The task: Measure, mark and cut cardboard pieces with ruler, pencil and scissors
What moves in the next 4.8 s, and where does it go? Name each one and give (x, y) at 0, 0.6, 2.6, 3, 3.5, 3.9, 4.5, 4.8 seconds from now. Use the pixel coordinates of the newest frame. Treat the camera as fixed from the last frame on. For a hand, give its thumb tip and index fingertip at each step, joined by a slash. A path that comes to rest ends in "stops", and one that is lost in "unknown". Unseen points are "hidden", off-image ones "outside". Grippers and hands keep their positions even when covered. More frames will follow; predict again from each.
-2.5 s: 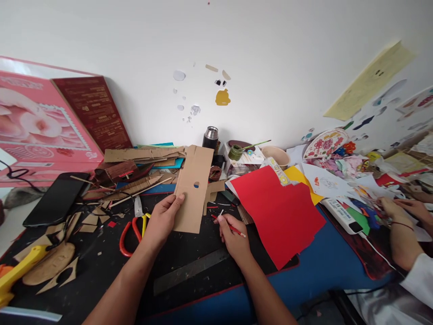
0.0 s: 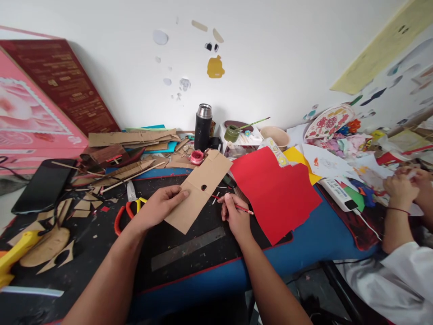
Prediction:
brown cardboard piece with a hole: (200, 191) (184, 163) (155, 159) (147, 156) (152, 156) (173, 165) stops
red pencil: (239, 208) (230, 212) hidden hidden (173, 209) stops
red and yellow scissors: (131, 209) (131, 209) hidden hidden (184, 217) (195, 216) (197, 217) (203, 212)
left hand: (193, 193)/(187, 202) (179, 180)/(181, 174) (145, 187)/(155, 174) (140, 186)/(149, 181) (156, 175)/(157, 174) (174, 180)/(173, 176) stops
right hand: (226, 193)/(218, 204) (214, 201)/(211, 209) unknown

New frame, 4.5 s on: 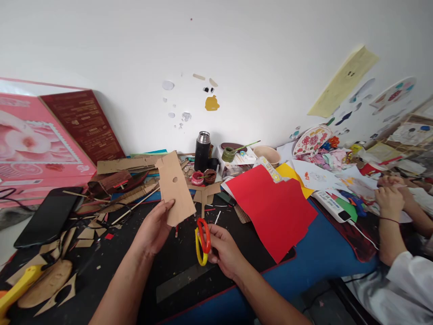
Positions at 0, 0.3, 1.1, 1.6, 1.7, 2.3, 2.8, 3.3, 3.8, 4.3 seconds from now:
brown cardboard piece with a hole: (175, 188) (177, 188) (180, 189) (175, 185) (175, 186) (159, 180) (138, 175) (128, 163) (128, 165) (141, 166)
red and yellow scissors: (202, 237) (207, 232) (206, 236) (196, 230) (196, 230) (188, 222) (188, 206) (192, 211) (189, 225) (189, 226)
left hand: (177, 201)/(178, 196) (178, 201)/(180, 197) (181, 202)/(181, 200) (176, 201)/(180, 194) (177, 202)/(181, 196) (163, 195)/(165, 194) (151, 187)/(151, 195) (158, 189)/(153, 191) (148, 192)/(146, 197) (160, 194)/(157, 194)
right hand: (199, 234)/(198, 236) (206, 229)/(203, 231) (203, 229)/(204, 235) (198, 219)/(193, 227) (199, 218)/(193, 224) (190, 211)/(176, 224) (193, 200)/(173, 204) (193, 205)/(172, 210) (176, 226)/(168, 221) (174, 226)/(168, 222)

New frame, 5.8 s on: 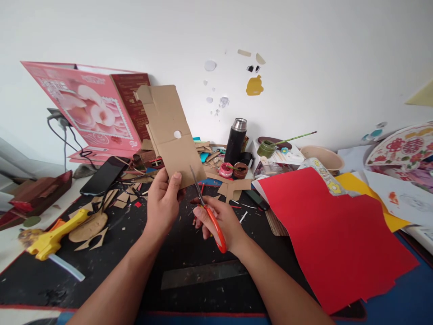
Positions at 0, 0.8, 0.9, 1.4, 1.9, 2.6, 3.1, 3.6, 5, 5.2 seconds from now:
brown cardboard piece with a hole: (173, 137) (173, 139) (173, 140) (173, 142) (174, 143) (173, 141) (174, 140) (181, 142) (184, 147) (184, 147)
left hand: (183, 171)/(181, 176) (185, 171)/(182, 181) (186, 172)/(183, 181) (186, 171)/(182, 182) (186, 172)/(183, 182) (187, 172)/(183, 181) (187, 172)/(182, 182) (193, 175)/(190, 178) (193, 178)/(191, 184) (194, 178)/(192, 183)
right hand: (191, 208)/(188, 204) (193, 208)/(191, 207) (193, 208)/(192, 207) (192, 208)/(192, 208) (193, 207)/(196, 211) (192, 209)/(191, 205) (192, 217)/(193, 203) (193, 211)/(190, 203) (199, 200)/(207, 218) (198, 200)/(209, 218)

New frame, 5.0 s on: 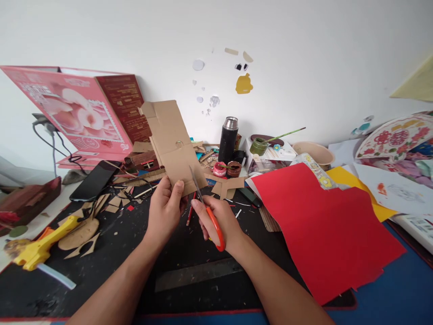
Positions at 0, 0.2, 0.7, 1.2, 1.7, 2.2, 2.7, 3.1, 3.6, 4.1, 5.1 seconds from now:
brown cardboard piece with a hole: (174, 148) (174, 148) (174, 149) (168, 149) (165, 150) (168, 153) (172, 152) (173, 154) (174, 155) (173, 155) (167, 158)
red and yellow scissors: (207, 212) (207, 212) (207, 213) (205, 212) (203, 217) (202, 218) (206, 217) (207, 217) (207, 218) (206, 218) (203, 221)
left hand: (184, 179)/(183, 185) (185, 179)/(184, 184) (185, 179)/(184, 182) (176, 173)/(178, 182) (174, 172)/(175, 179) (174, 172)/(177, 178) (179, 177)/(183, 176) (178, 178)/(182, 179) (179, 178)/(183, 177) (179, 177)/(183, 178) (169, 170)/(172, 175)
right hand: (191, 201)/(200, 218) (190, 200)/(202, 218) (190, 202)/(203, 217) (186, 208)/(196, 218) (179, 220)/(184, 213) (175, 228)/(183, 212) (184, 211)/(192, 219) (186, 208)/(196, 220) (189, 205)/(197, 222) (191, 207)/(200, 221) (176, 224)/(183, 216)

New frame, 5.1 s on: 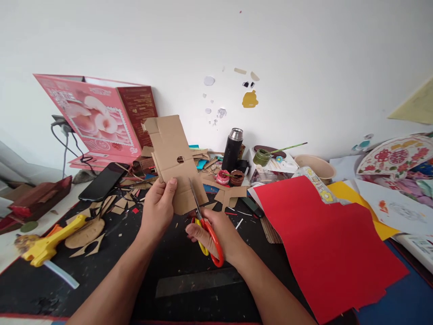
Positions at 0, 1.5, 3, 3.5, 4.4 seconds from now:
brown cardboard piece with a hole: (176, 164) (179, 167) (182, 166) (185, 168) (186, 169)
left hand: (177, 176)/(179, 181) (184, 179)/(186, 179) (184, 178)/(186, 178) (187, 181)/(190, 179) (188, 181)/(190, 179)
right hand: (181, 229)/(187, 221) (190, 213)/(201, 229) (180, 232)/(193, 229) (180, 225)/(192, 228) (184, 220)/(192, 230)

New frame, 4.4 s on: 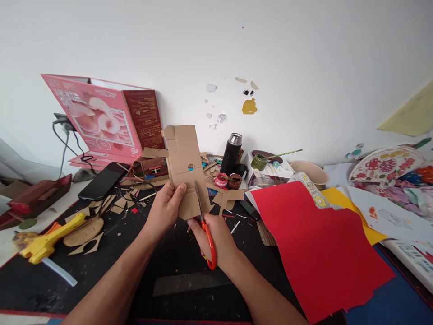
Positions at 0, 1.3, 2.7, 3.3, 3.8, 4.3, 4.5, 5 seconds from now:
brown cardboard piece with a hole: (187, 172) (150, 161) (188, 171) (180, 178) (187, 188) (185, 181) (150, 166) (147, 160)
red and yellow scissors: (206, 229) (205, 227) (218, 214) (213, 220) (217, 214) (219, 210) (218, 213) (205, 230)
left hand: (188, 183)/(190, 181) (154, 169)/(153, 169) (190, 184)/(187, 193) (186, 181)/(184, 186) (190, 185)/(192, 193) (187, 188)/(186, 187) (174, 177)/(170, 180) (157, 170)/(161, 180)
right hand: (183, 221)/(190, 231) (184, 222)/(189, 225) (198, 206)/(205, 208) (195, 214)/(200, 217) (197, 209)/(204, 212) (202, 204)/(207, 207) (206, 199)/(205, 205) (186, 229)/(183, 223)

